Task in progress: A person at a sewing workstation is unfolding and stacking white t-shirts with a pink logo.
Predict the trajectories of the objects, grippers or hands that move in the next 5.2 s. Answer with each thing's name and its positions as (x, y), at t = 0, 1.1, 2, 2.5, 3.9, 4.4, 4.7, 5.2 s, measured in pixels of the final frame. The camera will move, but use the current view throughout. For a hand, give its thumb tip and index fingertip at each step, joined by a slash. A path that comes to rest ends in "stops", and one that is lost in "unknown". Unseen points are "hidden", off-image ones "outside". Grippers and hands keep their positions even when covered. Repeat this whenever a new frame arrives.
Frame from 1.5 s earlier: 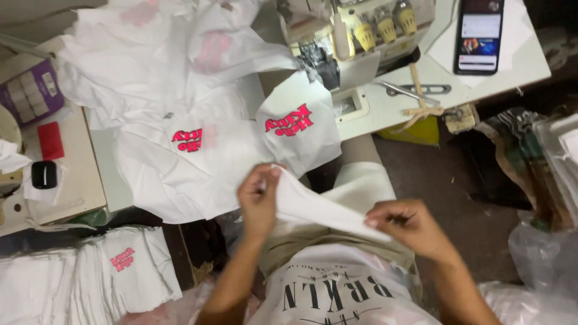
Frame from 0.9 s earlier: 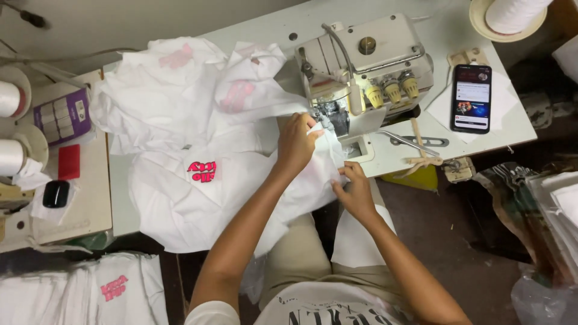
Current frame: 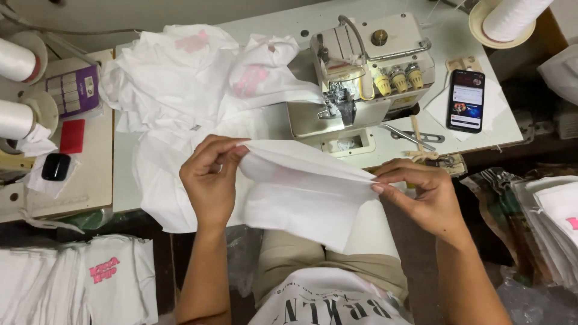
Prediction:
white t-shirt with pink logo: (289, 199) (300, 161) (304, 139) (274, 134) (244, 64) (254, 65) stops
plain white fabric piece: (307, 172) (320, 148) (319, 133) (314, 129) (284, 73) stops
white t-shirt with pink logo: (167, 181) (167, 181) (167, 181) (167, 181) (167, 181) (206, 175) (201, 170) (253, 156)
left hand: (245, 144)/(245, 143) (315, 102)/(312, 102) (303, 102)/(292, 88) (326, 130)/(317, 105) (245, 63)/(243, 74) (244, 123)/(245, 124) (197, 128)/(202, 126) (278, 68)/(280, 70)
right hand: (376, 190)/(375, 184) (349, 163)/(353, 148) (337, 138)/(338, 137) (336, 163)/(336, 164) (355, 163)/(359, 178) (302, 167)/(307, 178) (224, 180)/(231, 154) (290, 178)/(288, 175)

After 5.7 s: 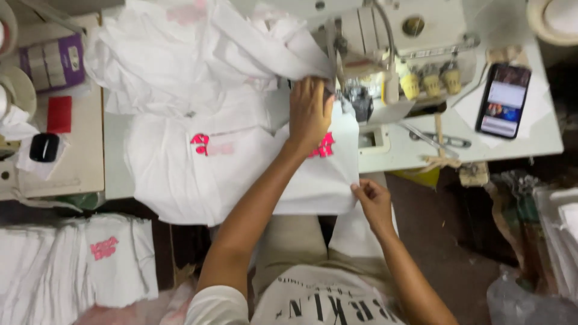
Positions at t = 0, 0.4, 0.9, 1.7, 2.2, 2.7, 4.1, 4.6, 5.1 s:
white t-shirt with pink logo: (294, 172) (277, 166) (277, 166) (277, 166) (286, 184) (282, 187) (297, 155) (309, 152) (296, 144)
plain white fabric piece: (357, 235) (357, 235) (362, 228) (319, 259) (335, 153) (320, 190) (326, 141) (334, 139) (321, 132)
left hand: (333, 101)/(327, 88) (333, 247)/(337, 242) (330, 242)/(331, 239) (282, 204)/(282, 204) (340, 110)/(330, 102) (294, 155)/(297, 153) (335, 118)/(333, 114) (330, 108)/(329, 94) (269, 138)/(258, 122)
right hand: (355, 189)/(355, 189) (378, 224)/(375, 217) (359, 249)/(356, 242) (368, 288)/(365, 283) (349, 180)/(352, 177) (351, 222)/(351, 215) (340, 149)/(342, 146) (354, 153)/(356, 151) (345, 154)/(345, 154)

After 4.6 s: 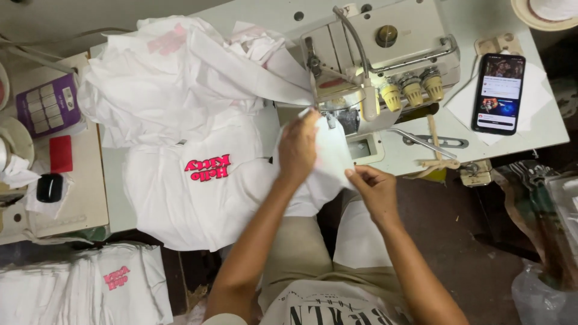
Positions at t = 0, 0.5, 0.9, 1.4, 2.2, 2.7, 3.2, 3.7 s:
white t-shirt with pink logo: (303, 172) (288, 165) (269, 158) (269, 108) (227, 76) (220, 85) stops
plain white fabric piece: (325, 158) (311, 152) (315, 151) (302, 114) (271, 87) (271, 94) stops
white t-shirt with pink logo: (190, 191) (190, 191) (190, 191) (190, 191) (190, 191) (190, 191) (174, 206) (181, 210)
left hand: (317, 128)/(315, 114) (259, 164)/(247, 149) (321, 144)/(308, 118) (289, 86)/(274, 63) (214, 70)/(206, 65) (245, 155)/(238, 154) (215, 166)/(216, 164) (215, 168)/(215, 164)
right hand: (346, 170)/(349, 168) (337, 171)/(338, 171) (340, 189)/(341, 190) (334, 140)/(339, 161) (363, 187)/(364, 207) (293, 200)/(299, 213) (232, 204)/(232, 177) (230, 199)/(228, 171)

